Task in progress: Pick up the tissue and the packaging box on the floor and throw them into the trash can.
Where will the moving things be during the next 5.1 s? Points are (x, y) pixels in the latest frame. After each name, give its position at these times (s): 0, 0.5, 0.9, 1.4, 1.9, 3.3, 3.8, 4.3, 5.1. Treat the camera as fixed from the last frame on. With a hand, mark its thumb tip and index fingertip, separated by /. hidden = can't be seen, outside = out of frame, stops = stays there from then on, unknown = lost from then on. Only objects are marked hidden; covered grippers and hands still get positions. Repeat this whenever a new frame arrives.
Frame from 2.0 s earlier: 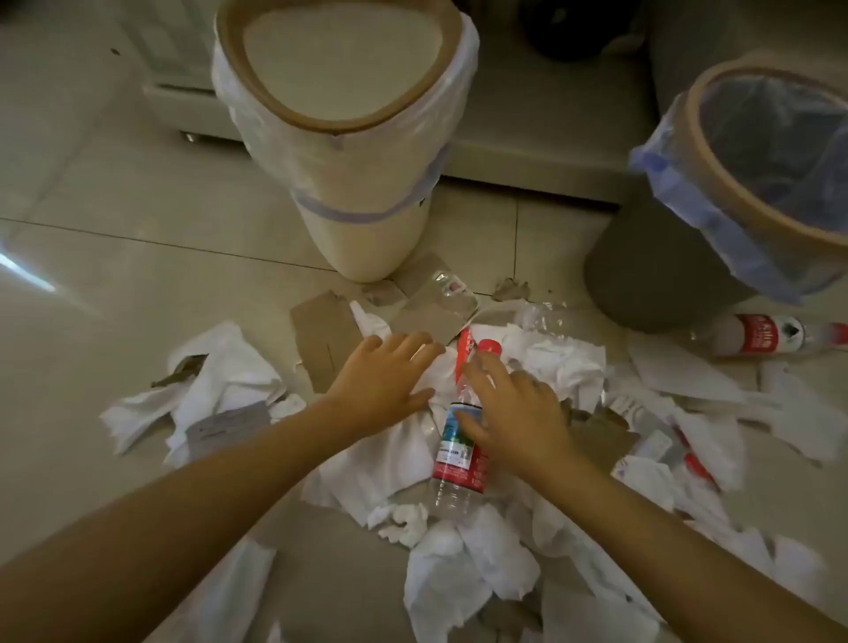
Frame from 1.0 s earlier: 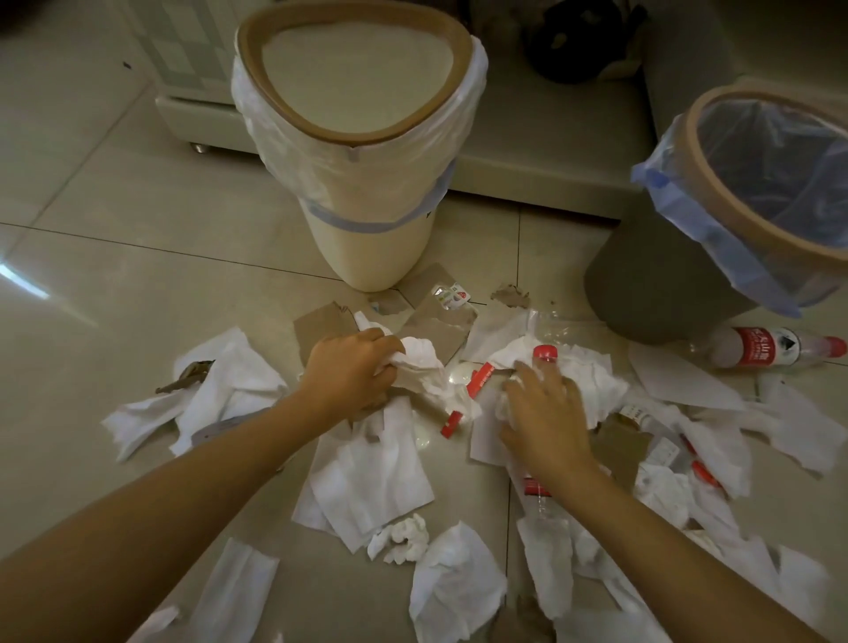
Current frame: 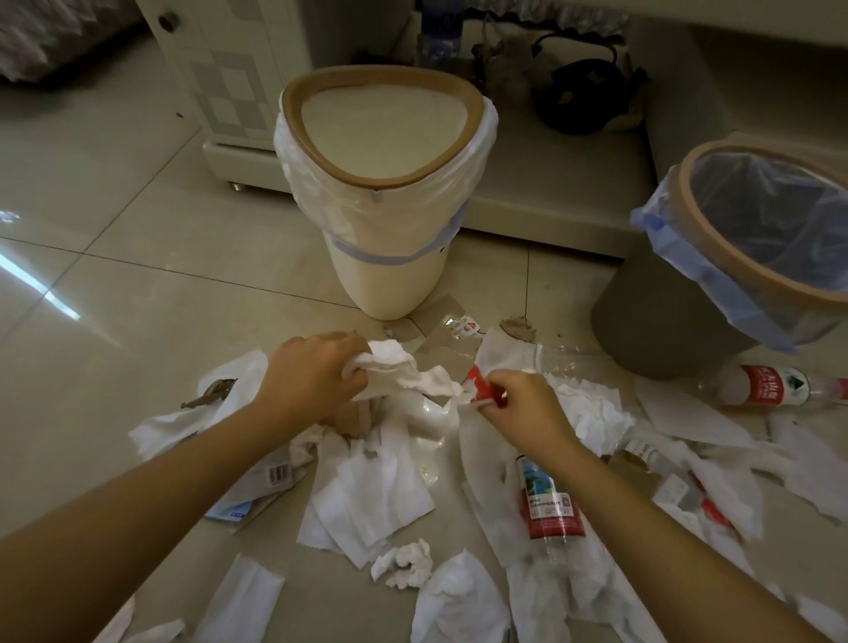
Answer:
long crumpled white tissue: (395, 369) (407, 208) (396, 112) hidden hidden hidden hidden hidden hidden
red packaging strip with tissue: (481, 388) (522, 240) (501, 82) outside hidden hidden hidden hidden hidden
long brown cardboard piece: (350, 414) (350, 414) (350, 414) (350, 414) (350, 414) (346, 384) (336, 368) (340, 315) (217, 17)
cardboard packaging with clear plastic: (444, 353) (444, 353) (444, 353) (444, 353) (444, 353) (416, 365) (431, 363) (413, 370) (361, 161)
left hand: (362, 369)/(361, 360) (365, 210)/(370, 188) (344, 106)/(353, 89) (307, 76)/(305, 58) (326, 195)/(315, 156) (378, 374)/(324, 339) (367, 374)/(360, 345) (331, 336)/(328, 321) (253, 92)/(228, 62)
right hand: (475, 397)/(481, 404) (481, 277)/(479, 268) (476, 165)/(467, 148) (396, 41)/outside (349, 148)/(372, 99) (404, 379)/(403, 355) (428, 383)/(434, 332) (413, 399)/(415, 347) (410, 172)/(372, 111)

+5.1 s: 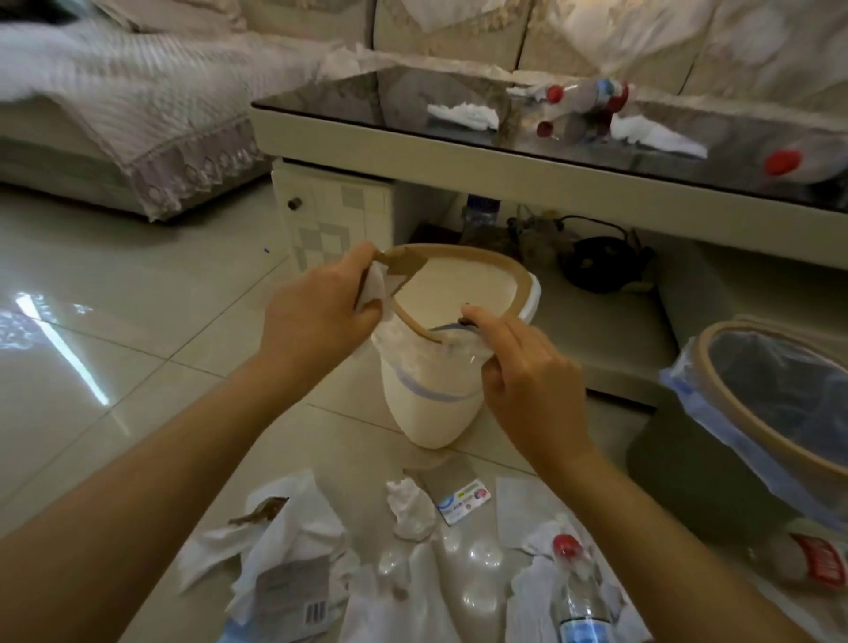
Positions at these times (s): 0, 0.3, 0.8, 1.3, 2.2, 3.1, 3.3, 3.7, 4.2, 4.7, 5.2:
long brown cardboard piece: (398, 265) (343, 252) (387, 265) hidden hidden hidden hidden hidden hidden hidden hidden
cardboard packaging with clear plastic: (457, 338) (468, 262) (438, 297) hidden hidden hidden hidden hidden hidden hidden hidden
printed packaging card with crumpled tissue: (460, 499) (460, 499) (460, 499) (460, 499) (460, 499) (489, 499) (485, 512) (478, 500) (501, 488) (518, 511) (505, 438)
loose white tissue bunch: (623, 568) (623, 568) (623, 568) (623, 568) (623, 568) (623, 568) (527, 510) (521, 519) (603, 541) (581, 573) (582, 455)
left hand: (388, 288)/(375, 269) (419, 262)/(434, 242) (394, 286)/(402, 277) (413, 339)/(425, 309) (423, 534)/(430, 471) (480, 519)/(477, 450) (481, 526)/(468, 471) (476, 500)/(457, 478) (496, 486)/(477, 475) (513, 507)/(497, 484) (489, 420)/(483, 393)
right hand: (492, 347)/(470, 306) (517, 278)/(502, 227) (469, 297)/(456, 270) (455, 363)/(464, 320) (485, 523)/(485, 481) (522, 523)/(539, 461) (519, 526)/(545, 452) (527, 518)/(521, 496) (603, 507)/(610, 502) (589, 566)/(591, 568) (574, 438)/(577, 431)

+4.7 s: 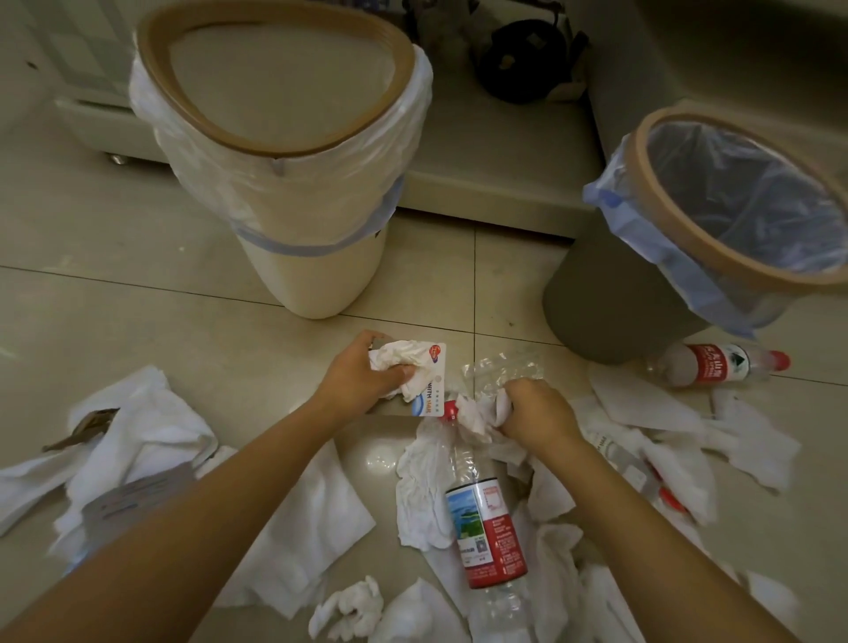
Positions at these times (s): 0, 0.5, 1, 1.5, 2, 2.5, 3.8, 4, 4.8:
printed packaging card with crumpled tissue: (415, 374) (359, 290) outside hidden hidden hidden hidden hidden hidden
loose white tissue bunch: (490, 419) (475, 297) outside outside hidden hidden hidden hidden hidden
large folded white tissue: (135, 435) (135, 435) (135, 435) (135, 435) (135, 435) (135, 435) (146, 441) (148, 427) outside
blue and gray packaging with tissue: (135, 504) (135, 504) (135, 504) (135, 504) (135, 504) (135, 504) (135, 504) (103, 522) (136, 528)
left hand: (412, 369)/(394, 346) (353, 268)/(342, 231) outside (242, 60)/outside (231, 105)/(198, 45) (153, 376)/(138, 309) (165, 454)/(167, 431) (141, 419)/(145, 411) (5, 435)/(4, 435)
right hand: (498, 411)/(501, 411) (472, 278)/(474, 268) outside outside (251, 68)/(254, 21) (210, 332)/(200, 281) (257, 469)/(249, 442) (261, 458)/(263, 428) (146, 543)/(163, 434)

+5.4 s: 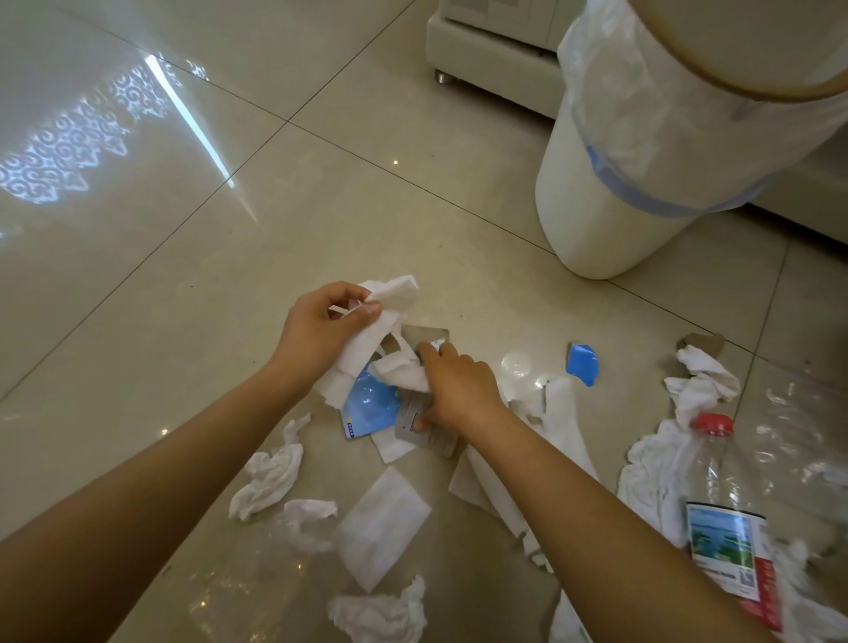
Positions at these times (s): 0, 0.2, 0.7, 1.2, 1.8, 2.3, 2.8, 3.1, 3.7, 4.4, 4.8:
large folded white tissue: (367, 329) (368, 332) (352, 335) (339, 344) (394, 307) outside outside outside hidden hidden hidden
blue and gray packaging with tissue: (398, 398) (403, 393) (400, 394) (395, 397) (485, 325) (786, 63) outside outside hidden hidden hidden
wrinkled white tissue: (655, 480) (655, 480) (655, 480) (655, 480) (655, 480) (655, 480) (655, 480) (655, 480) (655, 480) (655, 480) (666, 508)
left hand: (377, 302)/(374, 301) (381, 303)/(378, 301) (365, 304)/(364, 301) (349, 317)/(347, 315) (393, 273)/(397, 264) outside outside outside (800, 107)/(793, 57) (681, 460)/(693, 396) (675, 537)/(690, 441)
right hand: (430, 408)/(419, 347) (439, 408)/(434, 358) (439, 424)/(414, 339) (420, 424)/(407, 333) (514, 329)/(510, 294) outside outside outside (843, 74)/outside (764, 496)/(771, 445) (691, 537)/(701, 482)

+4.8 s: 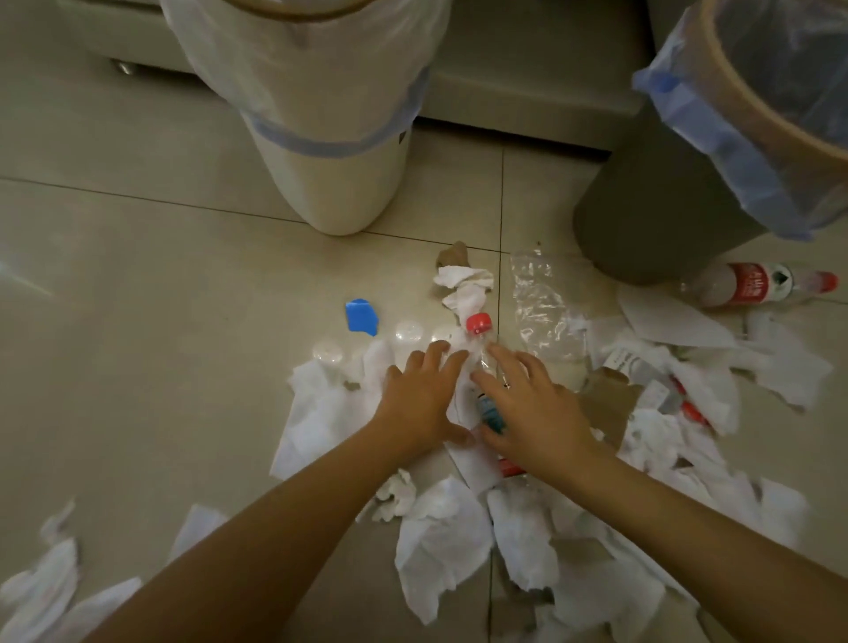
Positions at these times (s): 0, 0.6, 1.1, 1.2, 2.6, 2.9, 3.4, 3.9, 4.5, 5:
clear plastic bottle with red cap: (501, 422) (537, 411) (515, 382) stops
wrinkled white tissue: (464, 411) (438, 359) (389, 344) (389, 341) hidden hidden hidden hidden hidden hidden
small tissue with brown scrap: (462, 281) (462, 281) (445, 286) (445, 289) outside hidden hidden hidden hidden hidden
flat layered white tissue: (329, 411) (329, 411) (329, 411) (329, 411) (329, 411) (329, 411) (329, 411) (360, 416) (279, 390) (286, 413)
small blue packaging scrap: (360, 317) (360, 317) (360, 317) (360, 317) (360, 317) (360, 317) (360, 317) (360, 317) (360, 317) (370, 380)
left hand: (474, 432)/(463, 347) (426, 340)/(425, 325) (366, 338)/(366, 319) (364, 335)/(363, 318) outside (228, 59)/outside (304, 367)/(288, 309) (362, 452)/(325, 361) (253, 373)/(255, 349) (263, 393)/(267, 367)
right hand: (477, 427)/(475, 377) (484, 352)/(477, 286) (446, 321)/(431, 263) (443, 308)/(432, 280) outside (258, 11)/outside (358, 387)/(343, 323) (375, 446)/(359, 360) (353, 401)/(341, 297) (368, 390)/(348, 380)

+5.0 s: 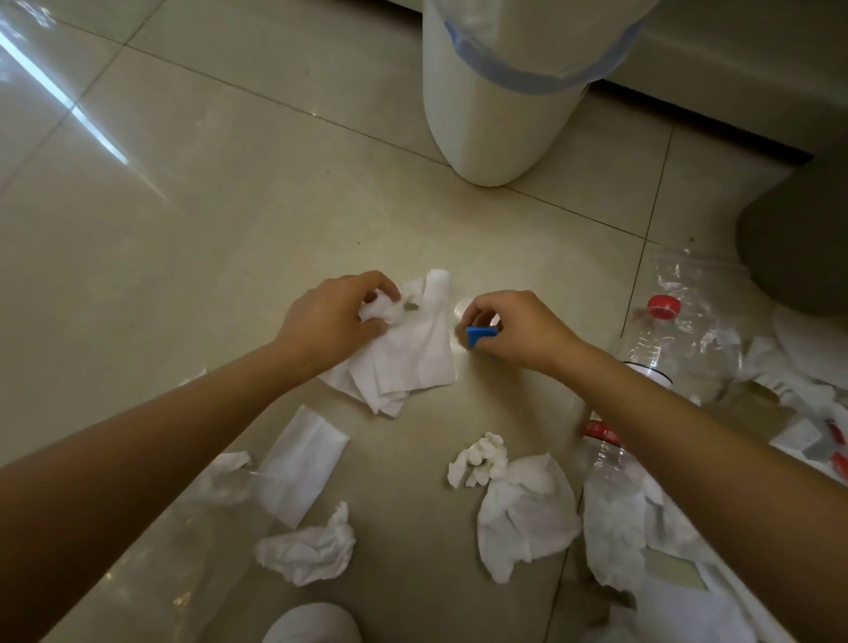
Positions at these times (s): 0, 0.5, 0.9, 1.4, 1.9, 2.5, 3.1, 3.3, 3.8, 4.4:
flat layered white tissue: (401, 345) (413, 438) (422, 444) (407, 426) (414, 270) outside outside outside hidden hidden
small blue packaging scrap: (481, 335) (486, 452) (502, 450) hidden hidden outside outside outside hidden hidden
white tissue sheet with crumpled wad: (522, 506) (522, 506) (532, 523) (506, 464) (544, 271) outside outside outside outside hidden
left hand: (388, 319)/(395, 295) (423, 403)/(442, 379) (418, 413)/(439, 390) (403, 398)/(421, 373) (421, 236)/(440, 196) outside outside outside outside (211, 253)/(222, 174)
right hand: (481, 345)/(464, 329) (487, 475)/(457, 439) (528, 500)/(482, 463) (519, 437)/(496, 407) (571, 261)/(562, 209) outside outside outside outside (346, 249)/(343, 173)

